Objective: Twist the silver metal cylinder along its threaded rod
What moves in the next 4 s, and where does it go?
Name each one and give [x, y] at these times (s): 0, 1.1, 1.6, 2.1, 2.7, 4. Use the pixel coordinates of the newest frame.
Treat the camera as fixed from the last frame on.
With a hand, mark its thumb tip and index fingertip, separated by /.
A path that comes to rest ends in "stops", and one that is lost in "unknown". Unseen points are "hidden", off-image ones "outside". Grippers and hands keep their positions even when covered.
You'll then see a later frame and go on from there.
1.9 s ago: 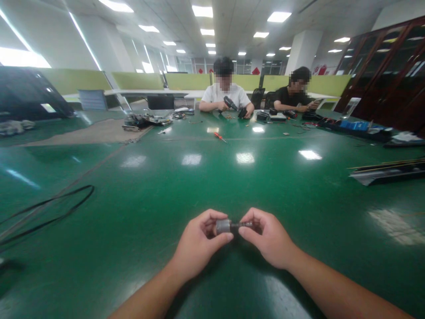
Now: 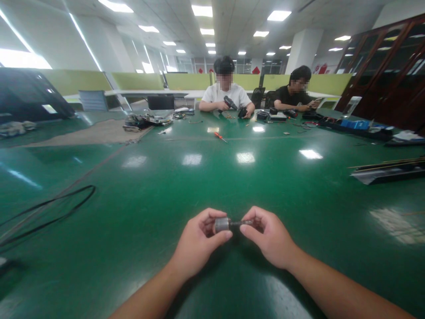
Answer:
left hand: [233, 233]/[226, 219] [232, 230]/[225, 216] [231, 231]/[225, 217] [231, 229]/[224, 216] [230, 227]/[225, 214] [227, 223]/[223, 214]

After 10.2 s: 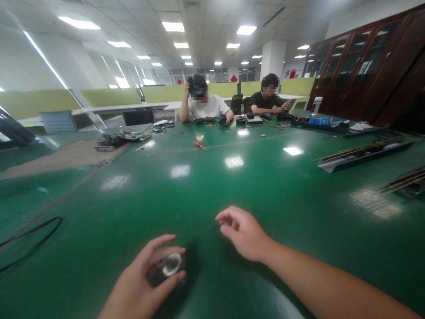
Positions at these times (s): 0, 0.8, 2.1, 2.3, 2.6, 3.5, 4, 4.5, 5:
silver metal cylinder on threaded rod: [172, 264] [213, 237] stops
left hand: [195, 261]/[186, 235] [217, 244]/[221, 233] [217, 245]/[217, 237] stops
right hand: [221, 227]/[219, 222] [227, 244]/[222, 231] [222, 244]/[221, 242] [223, 243]/[221, 243] [222, 244]/[222, 242] stops

